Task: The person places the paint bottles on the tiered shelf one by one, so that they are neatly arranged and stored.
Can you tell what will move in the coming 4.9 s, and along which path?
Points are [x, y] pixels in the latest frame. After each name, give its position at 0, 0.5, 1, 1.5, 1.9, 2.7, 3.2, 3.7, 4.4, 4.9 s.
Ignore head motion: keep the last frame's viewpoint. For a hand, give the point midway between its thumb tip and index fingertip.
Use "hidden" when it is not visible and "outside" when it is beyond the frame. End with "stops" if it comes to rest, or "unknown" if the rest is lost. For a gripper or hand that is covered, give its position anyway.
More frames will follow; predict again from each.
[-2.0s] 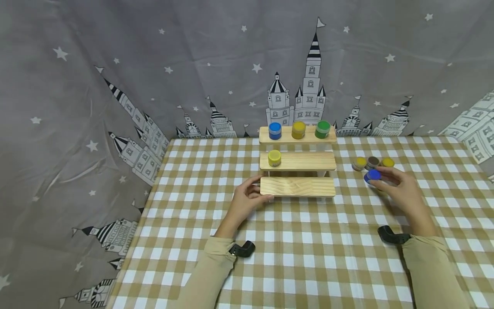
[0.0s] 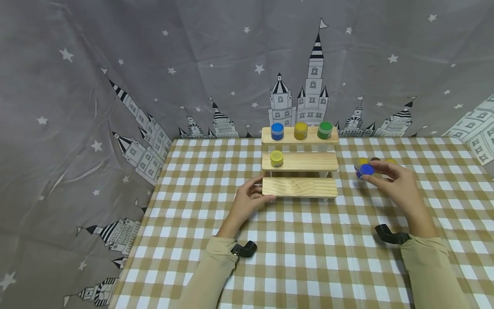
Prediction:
dark blue paint bottle: [365, 172] [356, 161] [329, 156] [307, 156] [302, 157] stops
right hand: [356, 168] [346, 159] [320, 154] [297, 154] [292, 155] [291, 155] [302, 155] [336, 155] [380, 159] [375, 161]

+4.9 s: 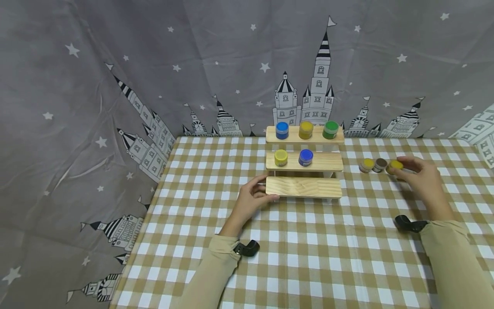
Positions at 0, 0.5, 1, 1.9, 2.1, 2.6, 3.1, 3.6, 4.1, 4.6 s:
ochre yellow paint bottle: [394, 167] [395, 169] [392, 171] [359, 165] [352, 162] [333, 160] [328, 159] stops
right hand: [380, 162] [383, 165] [381, 167] [349, 161] [342, 159] [322, 156] [316, 156] [321, 155] [348, 158] [369, 158]

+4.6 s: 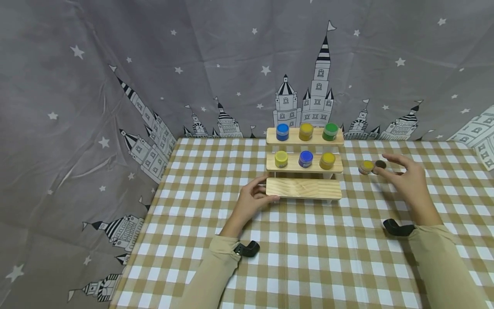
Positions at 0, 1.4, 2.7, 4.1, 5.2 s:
brown paint bottle: [379, 167] [378, 172] [336, 186] [280, 183] [279, 184]
right hand: [368, 160] [369, 168] [328, 184] [270, 182] [309, 173]

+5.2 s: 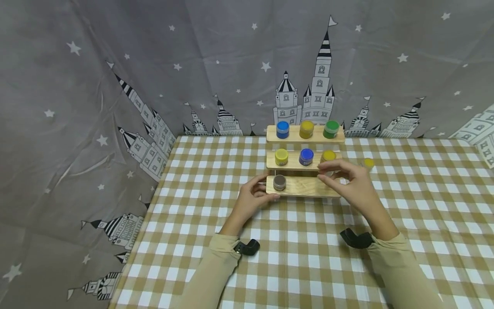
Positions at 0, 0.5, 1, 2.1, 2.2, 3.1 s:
yellow paint bottle: [367, 164] [367, 164] [368, 164] [359, 175] [355, 176] [326, 183]
right hand: [309, 171] [352, 159] [354, 161] [346, 172] [343, 173] [313, 182]

